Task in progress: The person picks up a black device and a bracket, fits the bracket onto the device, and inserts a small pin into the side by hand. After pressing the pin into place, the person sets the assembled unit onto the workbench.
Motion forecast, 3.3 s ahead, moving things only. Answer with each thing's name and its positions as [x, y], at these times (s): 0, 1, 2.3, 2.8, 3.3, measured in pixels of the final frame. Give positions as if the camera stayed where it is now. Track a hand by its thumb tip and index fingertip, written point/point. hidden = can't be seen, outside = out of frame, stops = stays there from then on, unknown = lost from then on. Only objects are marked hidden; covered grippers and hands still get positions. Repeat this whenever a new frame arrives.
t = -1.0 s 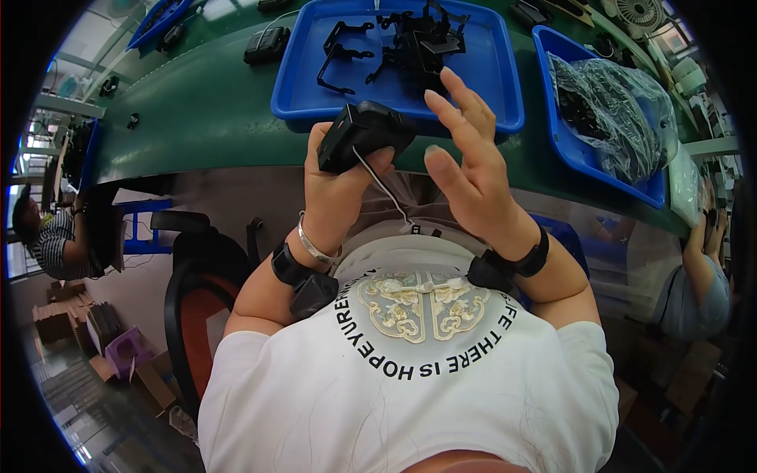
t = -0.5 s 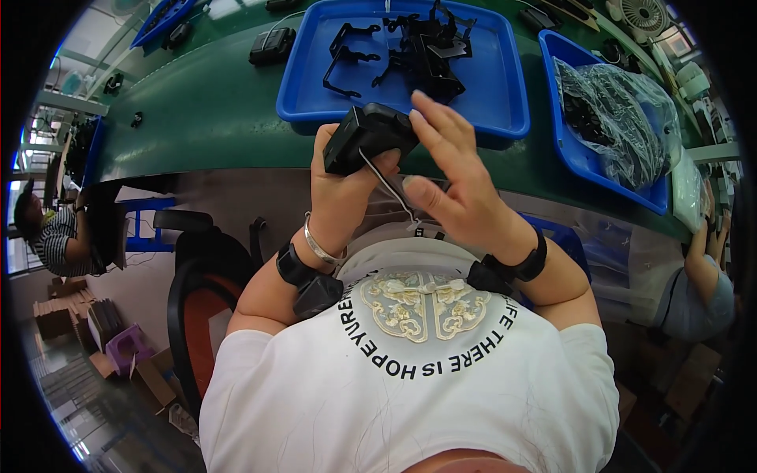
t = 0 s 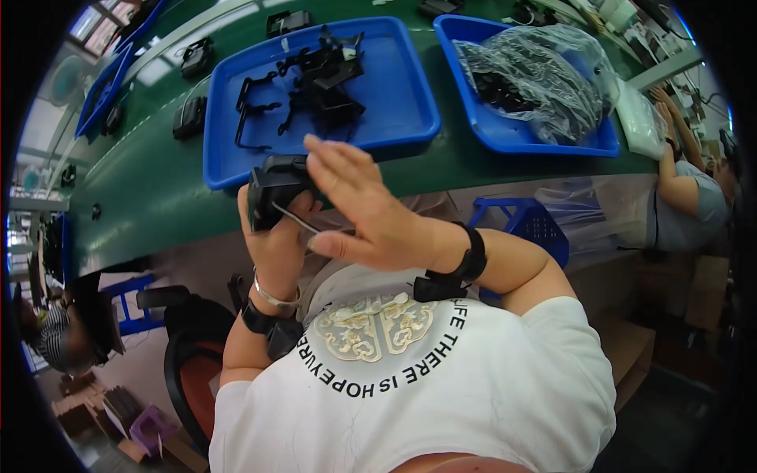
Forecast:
black device with bracket and white cable: [284, 189] [302, 184] [347, 182] [345, 185] [353, 104]
left hand: [304, 195]/[278, 180] [322, 203]/[289, 178] [300, 187]/[313, 153] [297, 181]/[311, 151] [295, 90]/[321, 68]
right hand: [315, 238]/[307, 166] [352, 192]/[345, 137] [385, 173]/[371, 137] [380, 171]/[364, 143] [399, 83]/[372, 68]

